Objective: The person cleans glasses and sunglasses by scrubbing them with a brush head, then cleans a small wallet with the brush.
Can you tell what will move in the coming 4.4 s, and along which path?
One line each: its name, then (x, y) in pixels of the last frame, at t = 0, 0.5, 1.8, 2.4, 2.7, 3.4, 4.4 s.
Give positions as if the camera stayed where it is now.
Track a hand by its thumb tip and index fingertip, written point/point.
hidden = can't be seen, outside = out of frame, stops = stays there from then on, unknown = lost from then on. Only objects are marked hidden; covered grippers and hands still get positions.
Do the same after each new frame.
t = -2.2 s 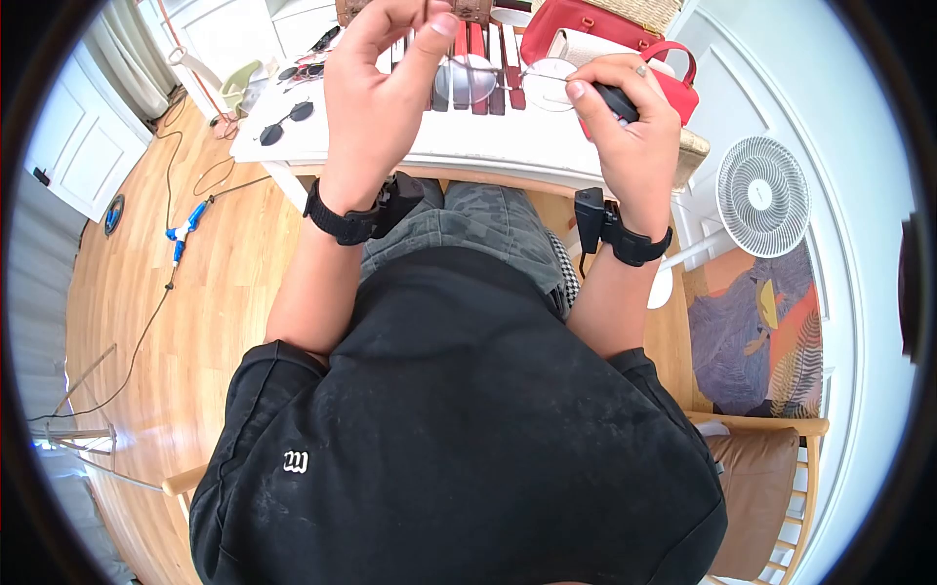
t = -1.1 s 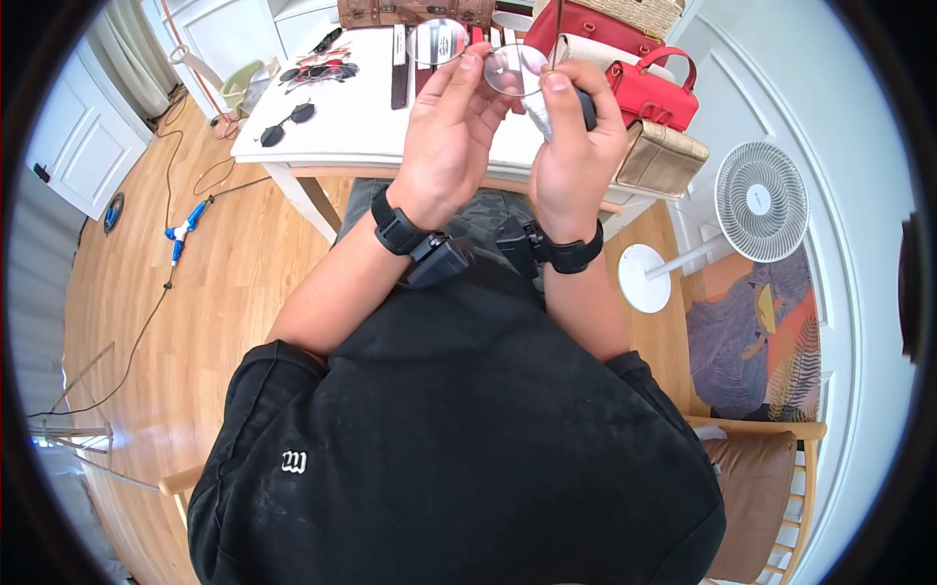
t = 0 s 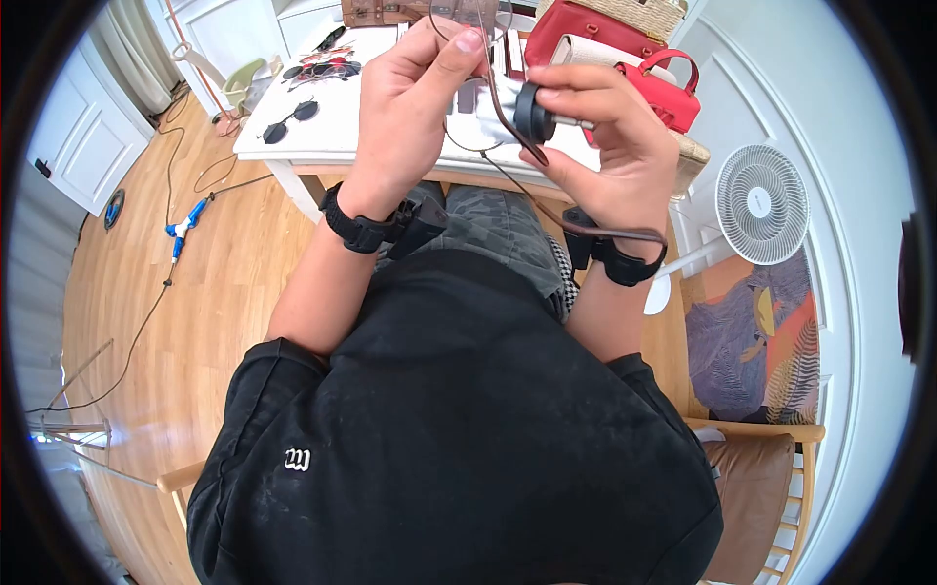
round wire glasses with brown temple tips: (474, 70) (475, 71) (530, 111) (517, 106) (517, 112) (511, 110) (506, 167)
black brush head with white bristles: (518, 111) (520, 109) (586, 84) (568, 88) (562, 91) (566, 108) (605, 155)
left hand: (469, 39)/(489, 54) (471, 40)/(487, 62) (535, 85)/(536, 114) (527, 82)/(529, 110) (531, 100)/(531, 120) (524, 95)/(520, 115) (534, 161)/(516, 183)
right hand: (535, 150)/(548, 97) (521, 156)/(543, 108) (576, 120)/(612, 77) (581, 123)/(598, 86) (580, 127)/(592, 85) (580, 147)/(588, 101) (566, 147)/(563, 132)

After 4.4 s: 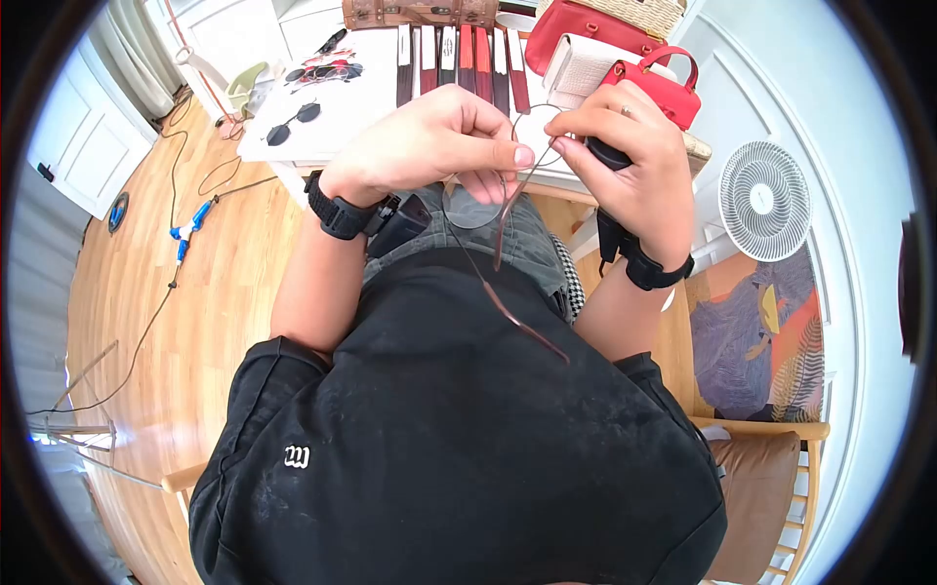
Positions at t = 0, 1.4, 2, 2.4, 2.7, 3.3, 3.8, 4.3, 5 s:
round wire glasses with brown temple tips: (507, 164) (573, 176) (579, 177) (487, 74) (482, 69) (494, 80) (486, 78) (489, 87) (509, 92)
black brush head with white bristles: (605, 151) (609, 139) (605, 140) (590, 144) (612, 115) (557, 101) (534, 107) (617, 83) (580, 140)
left hand: (534, 158)/(517, 180) (558, 190)/(577, 149) (568, 181)/(579, 168) (490, 67)/(498, 63) (481, 57)/(496, 54) (498, 73)/(511, 70) (494, 71)/(505, 69) (484, 77)/(499, 80) (506, 89)/(504, 98)
right hand: (566, 143)/(562, 129) (626, 80)/(605, 112) (620, 80)/(603, 113) (587, 92)/(573, 111) (642, 115)/(599, 68) (556, 135)/(569, 80) (546, 128)/(555, 78) (647, 78)/(631, 56) (575, 134)/(568, 93)

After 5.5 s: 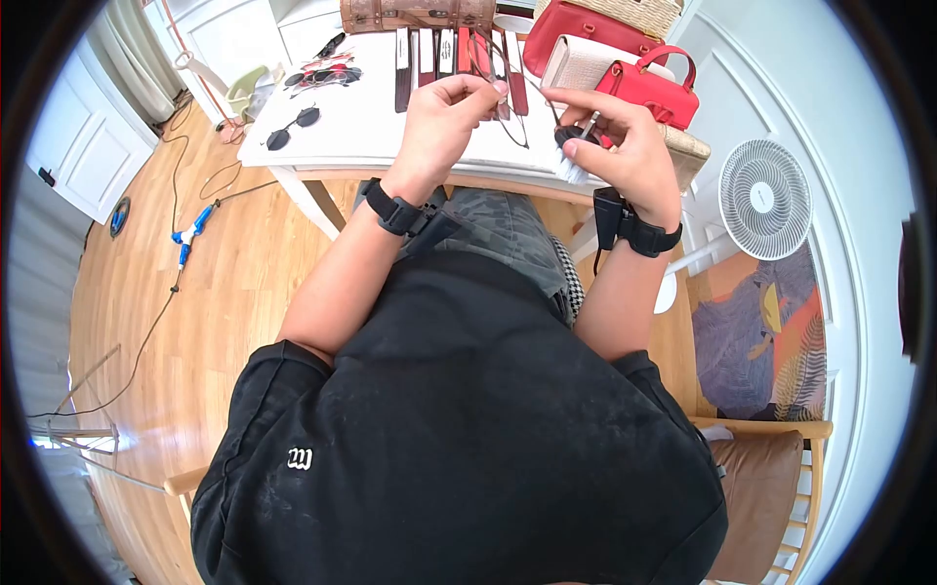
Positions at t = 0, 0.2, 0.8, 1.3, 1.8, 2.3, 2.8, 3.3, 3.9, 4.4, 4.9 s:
round wire glasses with brown temple tips: (507, 94) (508, 96) (500, 99) (449, 54) (340, 113) stops
black brush head with white bristles: (574, 151) (559, 156) (550, 174) (542, 160) (521, 168) (527, 167) (526, 165) (524, 166) (527, 103) (512, 74) (515, 71)
metal-frame glasses with black temple tips: (322, 80) (322, 80) (322, 80) (322, 80) (322, 80) (322, 80) (332, 74) (333, 75) (438, 33) (477, 97) (505, 99)
left hand: (502, 86)/(508, 100) (507, 87)/(509, 103) (496, 93)/(495, 107) (435, 64)/(433, 65) (337, 120)/(323, 117) (325, 81)/(324, 78) (315, 88)/(323, 77) (311, 81)/(313, 79) (417, 41)/(412, 39) (500, 97)/(490, 94) (504, 100)/(502, 110)
right hand: (571, 150)/(552, 90) (557, 153)/(533, 92) (546, 169)/(512, 109) (537, 145)/(513, 102) (512, 155)/(492, 130) (517, 154)/(501, 135) (517, 151)/(504, 135) (517, 151)/(505, 134) (530, 101)/(538, 73) (512, 92)/(533, 79) (532, 84)/(539, 68)

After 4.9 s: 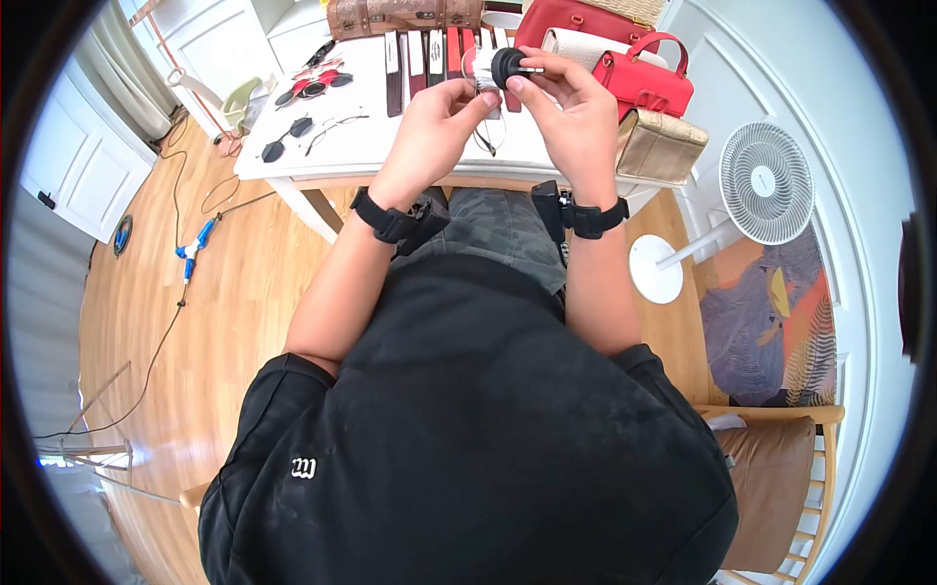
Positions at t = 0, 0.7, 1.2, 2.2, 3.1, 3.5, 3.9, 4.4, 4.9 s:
black brush head with white bristles: (499, 69) (506, 80) (538, 77) (512, 81) (520, 88) (525, 84) (535, 87) (519, 96) (532, 118)
metal-frame glasses with black temple tips: (483, 99) (474, 115) (492, 137) (470, 126) (474, 130) (476, 128) (488, 136) (482, 137) (480, 94)
left hand: (491, 99)/(490, 108) (492, 104)/(491, 123) (511, 123)/(506, 143) (495, 113)/(490, 132) (499, 120)/(491, 142) (500, 117)/(498, 141) (505, 129)/(498, 150) (502, 128)/(498, 147) (472, 89)/(488, 103)
right hand: (517, 80)/(524, 64) (533, 66)/(541, 81) (566, 60)/(561, 96) (551, 87)/(559, 96) (556, 95)/(566, 104) (559, 87)/(572, 95) (567, 89)/(580, 98) (552, 99)/(565, 106) (561, 100)/(585, 128)

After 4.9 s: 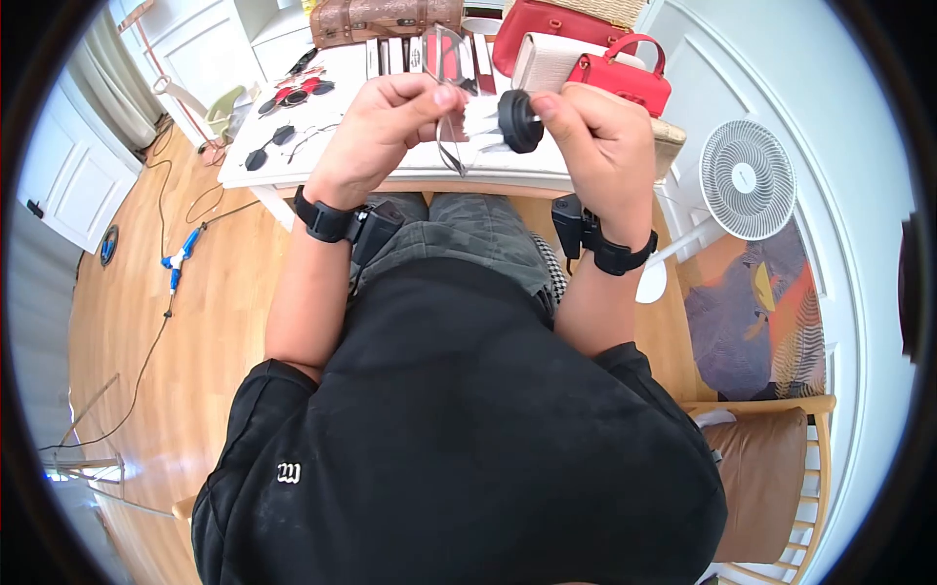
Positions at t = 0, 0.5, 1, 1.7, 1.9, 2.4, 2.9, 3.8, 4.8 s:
black brush head with white bristles: (505, 121) (488, 117) (472, 123) (492, 122) (518, 76) (513, 68) (520, 69) (517, 79) (509, 89)
metal-frame glasses with black temple tips: (448, 99) (447, 87) (460, 90) (446, 91) (458, 92) (455, 82) (470, 85) stops
left hand: (448, 95)/(464, 108) (442, 71)/(464, 79) (454, 78)/(470, 92) (467, 86)/(461, 105) (463, 100)/(447, 104) (459, 97)/(446, 99) (474, 99)/(463, 105) (473, 103)/(460, 108) (469, 101)/(455, 104)
right hand: (533, 103)/(558, 129) (521, 112)/(536, 113) (496, 126)/(523, 139) (522, 108)/(532, 125) (548, 77)/(553, 94) (537, 70)/(549, 90) (537, 72)/(554, 97) (536, 91)/(567, 114) (542, 87)/(565, 109)

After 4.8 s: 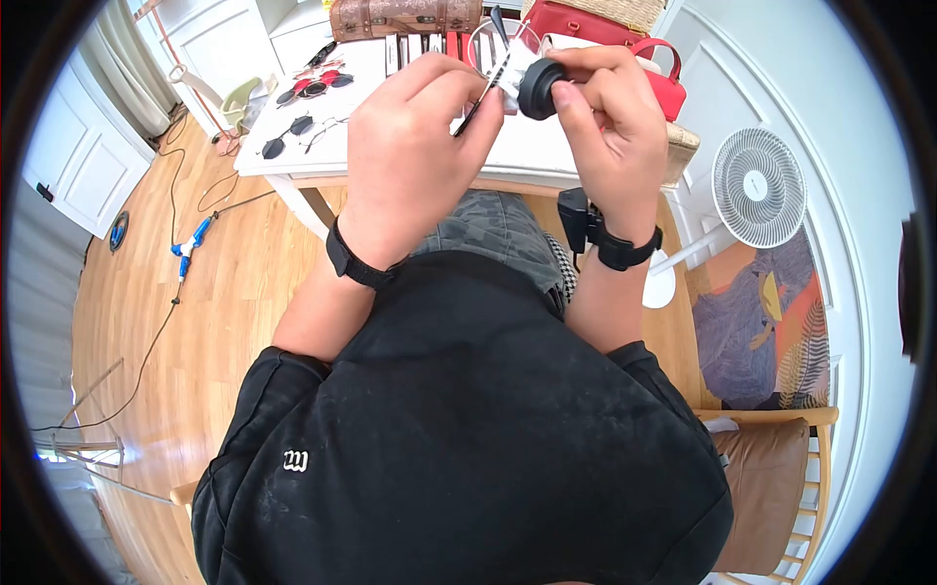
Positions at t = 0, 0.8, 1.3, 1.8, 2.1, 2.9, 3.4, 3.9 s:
black brush head with white bristles: (533, 85) (484, 105) (494, 102) (507, 96) (501, 98) (508, 88) (530, 87) (513, 77)
metal-frame glasses with black temple tips: (492, 79) (462, 58) (466, 62) (454, 62) (444, 56) (456, 60) (414, 48) (445, 66)
left hand: (494, 94)/(481, 97) (454, 54)/(474, 66) (457, 61)/(486, 70) (445, 54)/(481, 50) (440, 48)/(475, 40) (459, 58)/(476, 48) (415, 47)/(424, 28) (438, 56)/(450, 50)
right hand: (565, 85)/(586, 107) (511, 108)/(546, 126) (517, 104)/(549, 118) (528, 99)/(558, 115) (525, 99)/(552, 114) (538, 86)/(558, 100) (565, 65)/(555, 88) (551, 66)/(544, 88)

